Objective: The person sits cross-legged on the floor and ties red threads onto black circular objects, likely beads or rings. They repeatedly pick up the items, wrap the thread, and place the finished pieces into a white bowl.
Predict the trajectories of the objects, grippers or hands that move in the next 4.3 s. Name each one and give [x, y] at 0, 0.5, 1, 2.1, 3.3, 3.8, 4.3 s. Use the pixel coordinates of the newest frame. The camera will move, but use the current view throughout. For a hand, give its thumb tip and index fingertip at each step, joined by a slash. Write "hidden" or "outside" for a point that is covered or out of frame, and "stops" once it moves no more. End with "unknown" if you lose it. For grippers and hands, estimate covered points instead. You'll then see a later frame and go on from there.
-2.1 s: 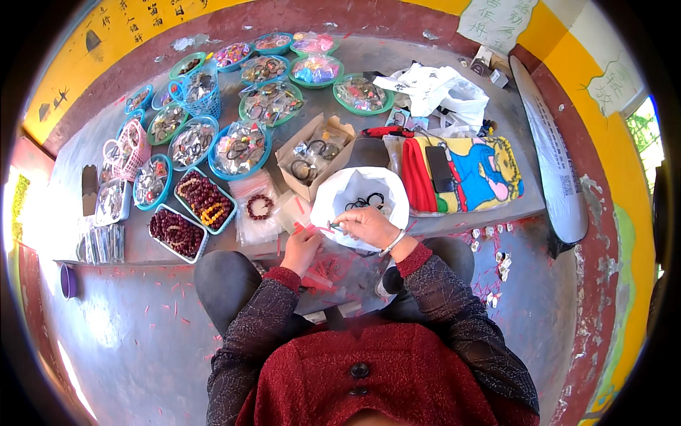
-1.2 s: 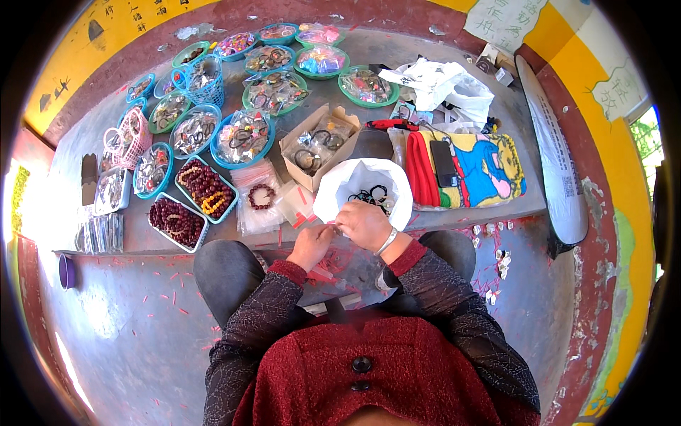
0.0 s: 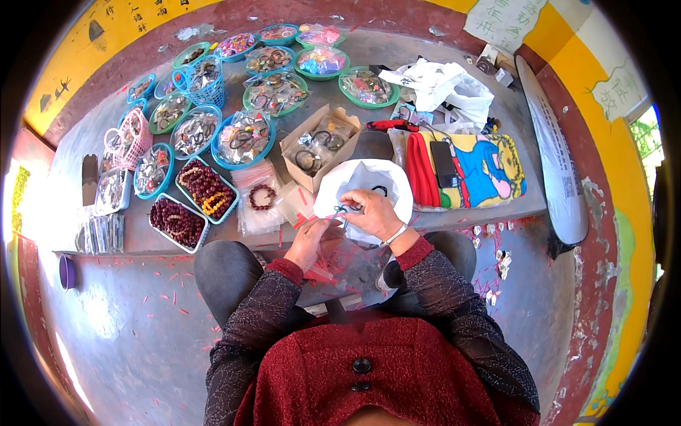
dark hair tie with teal ornament: [345, 212] [345, 218] [341, 224] [339, 235] [334, 235] [330, 231] [334, 229]
thin pink peel-off strip: hidden hidden hidden [336, 224] [332, 221] [328, 211] [328, 209]
right hand: [345, 214]/[346, 206] [348, 218]/[349, 212] [348, 219]/[346, 220] [350, 227]/[351, 225] [351, 233]/[343, 225] [339, 221]/[340, 212] [341, 213]/[338, 216]

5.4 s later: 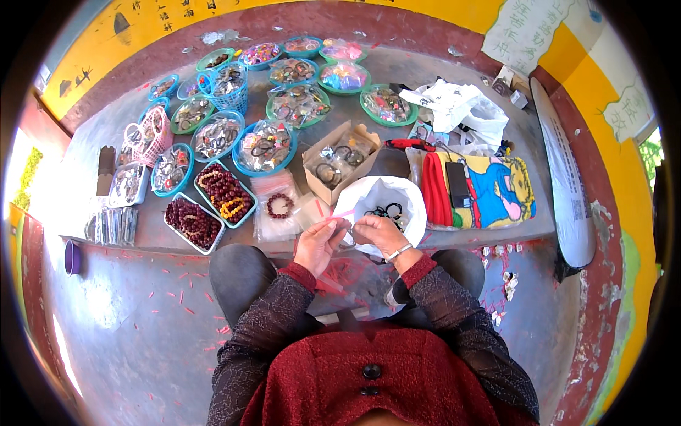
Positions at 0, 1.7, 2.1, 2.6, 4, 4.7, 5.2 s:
dark hair tie with teal ornament: [344, 236] hidden hidden hidden hidden [348, 247] [346, 253]
small clear plastic bag: [343, 232] [347, 248] stops
thin pink peel-off strip: [340, 216] hidden hidden hidden hidden [378, 221] hidden
left hand: [332, 224]/[340, 220] [348, 242]/[355, 238] [347, 243]/[352, 237] [346, 241]/[352, 236] [349, 240]/[351, 235] [336, 228]/[347, 228] [336, 233]/[347, 233]
right hand: [357, 226]/[354, 229] [353, 238]/[357, 238] [353, 239]/[357, 239] [354, 235]/[357, 236] [357, 233]/[360, 234] [392, 215]/[389, 216] [501, 287]/[500, 286]

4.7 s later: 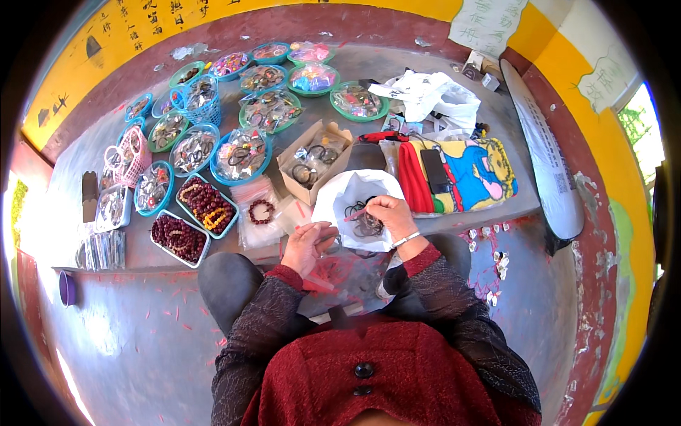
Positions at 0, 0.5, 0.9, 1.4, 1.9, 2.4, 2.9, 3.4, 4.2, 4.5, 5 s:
left hand: [317, 226]/[327, 225] [317, 231]/[327, 230] [323, 234]/[334, 234] [313, 227]/[325, 225] [322, 230]/[332, 226] [324, 233]/[331, 227] [319, 231]/[327, 224] [323, 230]/[327, 228] [324, 232]/[330, 231] [322, 231]/[330, 229] [335, 243]/[335, 241]
right hand: [369, 207]/[367, 208] [491, 266]/[490, 265] [507, 291]/[507, 293] [346, 225]/[342, 215] [345, 230]/[345, 230] [347, 230]/[341, 228] [350, 232]/[343, 233] [352, 228]/[342, 222] [344, 232]/[345, 231] [347, 227]/[347, 227] [347, 237]/[346, 234]

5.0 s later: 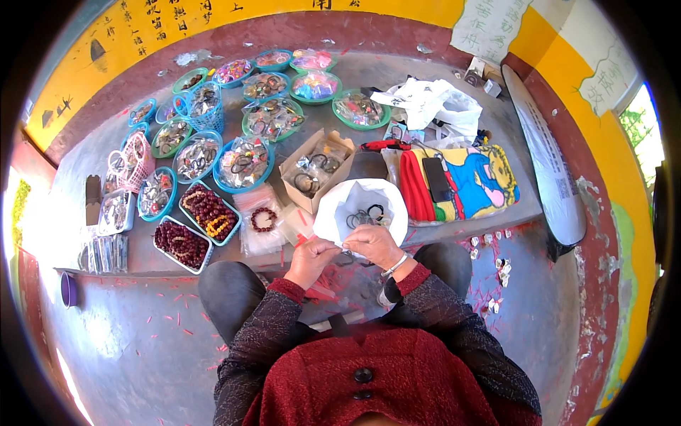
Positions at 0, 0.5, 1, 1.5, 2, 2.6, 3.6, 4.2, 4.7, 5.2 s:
dark hair tie with teal ornament: [343, 258] [341, 259] [330, 165] [323, 162] stops
small clear plastic bag: [343, 256] [341, 256] [331, 164] [323, 162] stops
small clear plastic bag with pink strip: hidden hidden hidden hidden hidden hidden [282, 227] [333, 236] [334, 237] [325, 239]
left hand: [336, 252]/[337, 250] [328, 248]/[329, 243] [323, 242]/[324, 240] [325, 249]/[326, 248] [290, 246]/[292, 246] [285, 235]/[284, 233] [286, 228]/[284, 231] [320, 236]/[319, 237] [326, 246]/[323, 239] [323, 247]/[325, 246]
right hand: [348, 246]/[347, 243] [351, 243]/[350, 240] [353, 162]/[352, 162] [353, 259]/[352, 262] [360, 281]/[363, 280] [359, 284]/[360, 281] [361, 281]/[362, 281] [345, 231]/[329, 235] [346, 242]/[342, 245] [343, 250]/[341, 252]

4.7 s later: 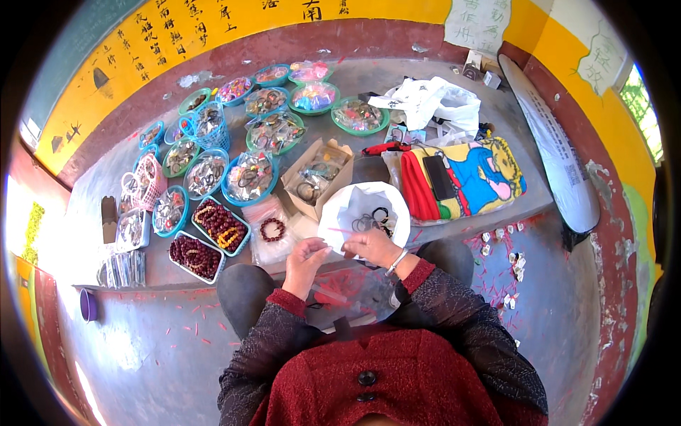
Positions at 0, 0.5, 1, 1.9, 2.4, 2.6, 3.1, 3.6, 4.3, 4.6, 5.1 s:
small clear plastic bag with pink strip: [335, 241] [327, 243] [332, 244] [332, 249] [334, 253] [333, 255] [332, 258] [337, 264] [335, 257] stops
left hand: [327, 250]/[325, 243] [326, 251]/[327, 250] [329, 253]/[329, 247] [332, 255]/[340, 252] [330, 253]/[335, 249] [328, 251]/[332, 246] [322, 250]/[331, 248] [331, 260]/[338, 255] [332, 254]/[330, 242] stops
right hand: [347, 245]/[344, 249] [345, 253]/[343, 255] [346, 255]/[348, 253] [348, 252]/[349, 246] [347, 254]/[347, 253] [346, 255]/[346, 253] [346, 258]/[346, 254] [344, 264]/[342, 257] [346, 257]/[349, 259] [351, 243]/[344, 245] [350, 243]/[342, 248]

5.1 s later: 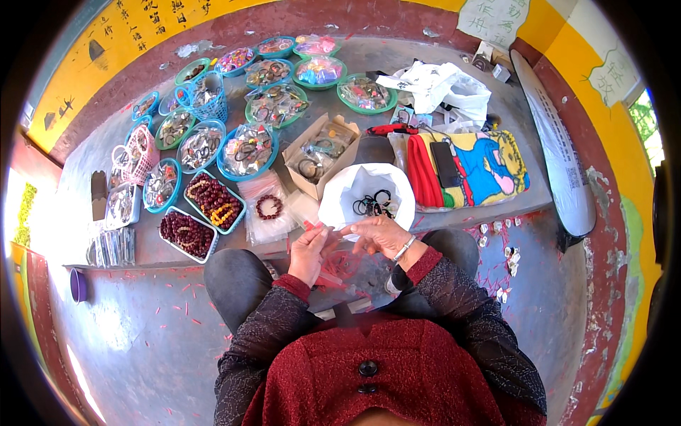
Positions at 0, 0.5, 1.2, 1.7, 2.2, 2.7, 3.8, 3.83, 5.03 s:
small clear plastic bag with pink strip: [334, 237] [334, 237] [323, 234] [334, 249] [316, 232] [319, 237] [325, 236] [323, 237] hidden
left hand: [322, 233]/[329, 229] [323, 234]/[331, 227] [322, 235]/[320, 223] [331, 241]/[333, 237] [316, 233]/[319, 230] [322, 238]/[325, 239] [324, 236]/[324, 237] [323, 237]/[323, 237] [334, 247]/[338, 241]
right hand: [355, 227]/[346, 232] [357, 227]/[344, 224] [359, 229]/[350, 222] [345, 259]/[341, 252] [362, 197]/[358, 195] [382, 208]/[386, 207] [368, 199]/[367, 198] [366, 200]/[363, 198] [348, 236]/[348, 236]

